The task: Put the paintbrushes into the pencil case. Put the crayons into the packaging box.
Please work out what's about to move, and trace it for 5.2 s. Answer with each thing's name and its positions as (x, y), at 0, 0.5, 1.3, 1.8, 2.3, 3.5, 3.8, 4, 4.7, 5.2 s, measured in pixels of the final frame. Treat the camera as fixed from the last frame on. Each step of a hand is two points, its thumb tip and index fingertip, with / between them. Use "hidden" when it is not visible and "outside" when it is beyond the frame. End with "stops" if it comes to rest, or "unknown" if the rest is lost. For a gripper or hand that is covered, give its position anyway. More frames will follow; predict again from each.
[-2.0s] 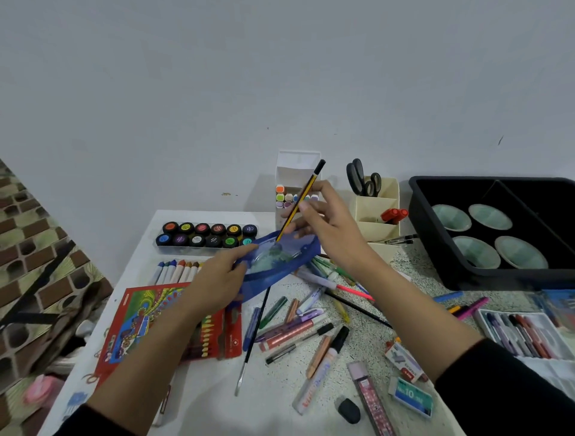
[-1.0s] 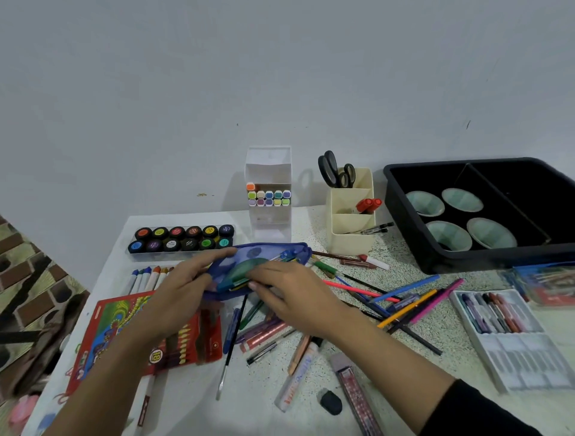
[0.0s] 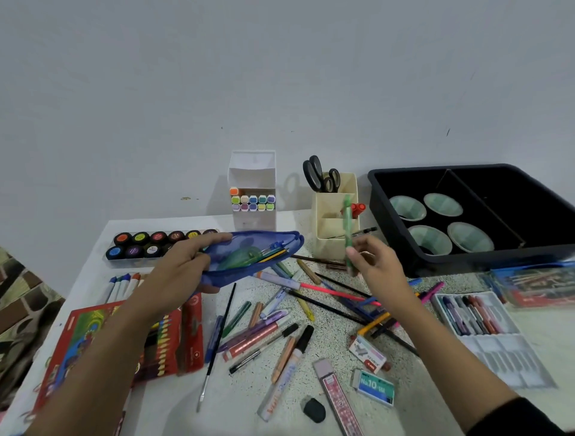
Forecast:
blue pencil case: (252, 253) (313, 266) (324, 260) (355, 262) (391, 236) (389, 247) stops
green pen: (349, 234) (376, 207) hidden hidden hidden hidden hidden hidden hidden hidden
red colored pencil box: (121, 346) (121, 346) (121, 346) (121, 346) (121, 346) (121, 346) (121, 346) (121, 346) (131, 341) (132, 341)
neon red colored pencil: (337, 294) (337, 294) (337, 294) (337, 294) (337, 294) (337, 294) (352, 294) (343, 291) (296, 276) (223, 293)
left hand: (202, 257)/(233, 238) (268, 264)/(297, 242) (283, 265)/(309, 238) (324, 266)/(347, 241) (391, 251)/(387, 223) (319, 289)/(323, 279) (306, 299)/(316, 287) (300, 295)/(312, 284) (181, 289)/(174, 273) (178, 313)/(168, 277)
right hand: (348, 251)/(347, 252) (364, 213)/(361, 211) (396, 266)/(395, 278) (438, 263)/(436, 263) (427, 259)/(427, 256) (381, 283)/(370, 277) (348, 296)/(345, 292) (347, 293)/(346, 292) (287, 288)/(297, 257) (238, 281)/(237, 280)

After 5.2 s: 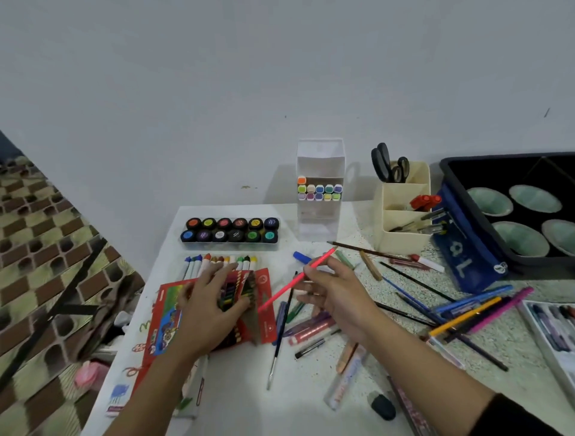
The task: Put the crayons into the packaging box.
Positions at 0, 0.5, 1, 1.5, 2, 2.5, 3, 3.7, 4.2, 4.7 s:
red colored pencil box: (207, 316) (214, 313) (213, 314) (229, 306) (236, 306) (246, 301) (257, 300) (256, 301) (261, 297) (257, 295)
neon red colored pencil: (296, 280) (269, 300) (255, 311) hidden hidden hidden hidden hidden hidden hidden
black colored pencil: (402, 314) (402, 314) (402, 314) (402, 314) (402, 314) (368, 300) (351, 241) (316, 283) (298, 288) hidden
left hand: (249, 295)/(237, 260) (241, 292)/(240, 265) (243, 292)/(245, 272) (259, 284)/(264, 269) (266, 287)/(267, 269) (282, 283)/(276, 264) (287, 278)/(283, 261) (290, 282)/(287, 264) (290, 276)/(291, 263) (284, 271)/(285, 261)
right hand: (305, 269)/(302, 269) (270, 309)/(272, 302) (261, 313)/(255, 306) (272, 314)/(273, 311) (315, 282)/(316, 287) (362, 296)/(361, 295) (355, 250)/(352, 247) (333, 277)/(333, 271) (307, 291)/(295, 289) (293, 292)/(292, 288)

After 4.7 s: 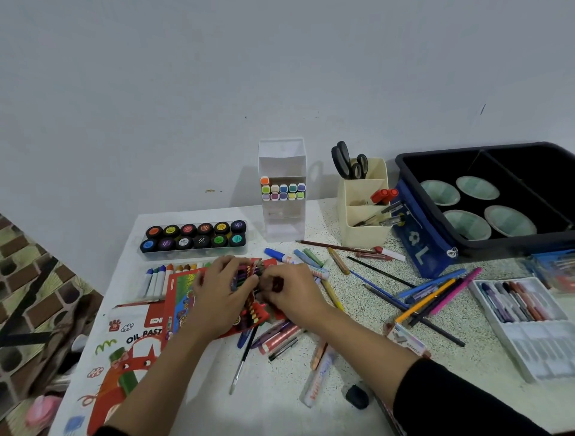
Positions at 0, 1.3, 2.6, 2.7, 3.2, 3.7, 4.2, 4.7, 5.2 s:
red colored pencil box: (226, 301) (231, 305) (230, 306) (230, 306) (235, 306) (238, 308) (243, 308) (247, 308) (248, 308)
brown colored pencil: (335, 246) (320, 242) (280, 297) (286, 299) (275, 305) hidden hidden hidden hidden
gray colored pencil: (418, 317) (418, 317) (418, 317) (418, 317) (418, 317) (418, 317) (393, 301) (361, 241) (317, 292)
left hand: (252, 273)/(253, 263) (258, 281)/(261, 267) (256, 280)/(258, 268) (256, 281)/(259, 267) (258, 278)/(262, 267) (262, 282)/(266, 271) (271, 283)/(269, 270) stops
right hand: (263, 294)/(262, 291) (326, 245)/(321, 245) (299, 293)/(302, 292) (302, 297)/(304, 294) (282, 296)/(286, 294) (302, 287)/(296, 287) (378, 283)/(376, 292) (348, 234)/(345, 236) (349, 267)/(347, 266)

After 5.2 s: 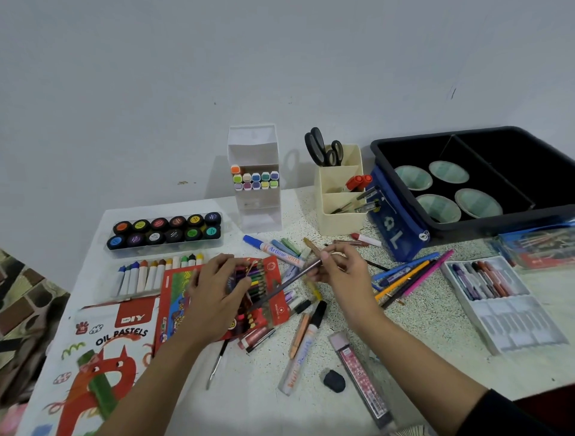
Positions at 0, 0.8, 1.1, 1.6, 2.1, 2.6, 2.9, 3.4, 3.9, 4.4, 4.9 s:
red colored pencil box: (223, 301) (225, 300) (233, 300) (239, 298) stops
gray colored pencil: (289, 281) (279, 286) (269, 297) hidden hidden hidden hidden hidden hidden hidden hidden
orange colored pencil: (402, 280) (402, 280) (402, 280) (402, 280) (384, 295) (352, 269) (328, 240) (310, 274) hidden hidden hidden
left hand: (247, 276)/(249, 263) (250, 276)/(254, 261) (257, 277)/(261, 262) (265, 275)/(267, 262) (271, 276)/(265, 262) (271, 276)/(267, 263) (265, 273)/(264, 262) (272, 277)/(268, 264) (271, 274)/(268, 262) (268, 274)/(268, 263) (267, 274)/(266, 262)
right hand: (324, 255)/(322, 254) (312, 266)/(313, 266) (277, 296)/(279, 295) (281, 291)/(283, 295) (389, 288)/(373, 294) (334, 270)/(332, 264) (328, 210)/(328, 210) (324, 266)/(329, 262) (288, 290)/(285, 292) (289, 290)/(280, 293) (401, 297)/(376, 294)

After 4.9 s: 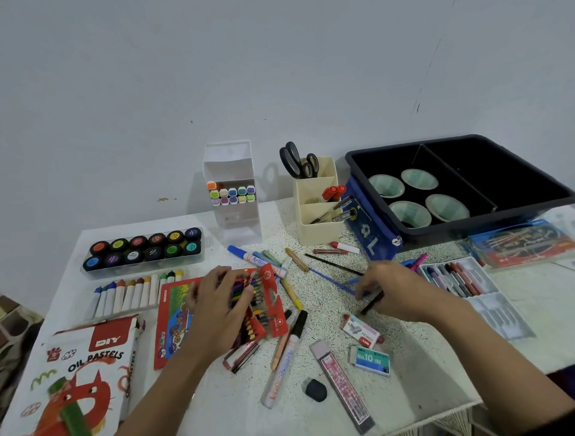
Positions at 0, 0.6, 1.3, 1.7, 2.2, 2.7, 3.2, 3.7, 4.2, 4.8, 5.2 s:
dark purple colored pencil: (377, 298) (299, 251) (278, 295) (261, 305) hidden hidden hidden hidden hidden hidden hidden
magenta colored pencil: (417, 263) (417, 263) (417, 263) (417, 263) (417, 263) (417, 263) (422, 261) (279, 282) (262, 297) (265, 293) hidden
right hand: (379, 302)/(355, 300) (305, 241)/(307, 237) (303, 282)/(294, 287) (272, 304)/(263, 302) (267, 303)/(262, 305) (382, 288)/(369, 287) (365, 275)/(356, 276) (321, 244)/(320, 245) (295, 296)/(297, 298) (267, 295)/(270, 294) (268, 299)/(264, 301)

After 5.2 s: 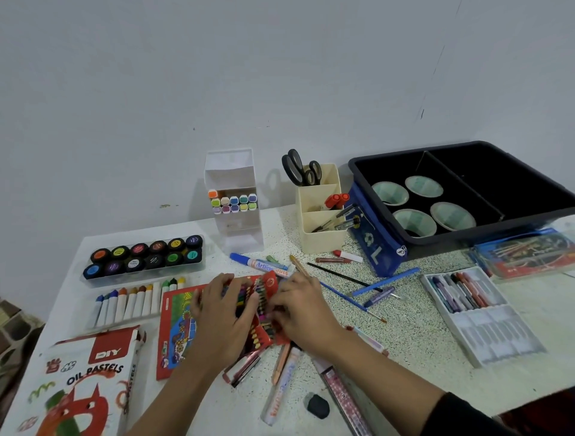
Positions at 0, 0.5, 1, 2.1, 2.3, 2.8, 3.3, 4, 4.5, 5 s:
red colored pencil box: (224, 324) (225, 323) (226, 323) (227, 324) (225, 323) (225, 323) (230, 325) (230, 323) (228, 317) (232, 268)
blue colored pencil: (385, 281) (385, 279) (326, 252) (278, 308) (274, 309) (280, 313) (277, 318) hidden hidden hidden
left hand: (252, 294)/(251, 286) (254, 295)/(252, 285) (252, 295)/(252, 286) (256, 295)/(255, 285) (258, 296)/(254, 286) (251, 292)/(252, 285) (252, 297)/(251, 285) (257, 297)/(243, 269) (248, 281)/(232, 275) (218, 237)/(207, 235)
right hand: (269, 310)/(265, 312) (365, 283)/(349, 277) (311, 252)/(307, 250) (285, 297)/(295, 296) (278, 296)/(289, 302) (296, 304)/(288, 299) (281, 312)/(284, 308) (268, 325)/(287, 311) (283, 299)/(285, 297) (280, 227)/(283, 203)

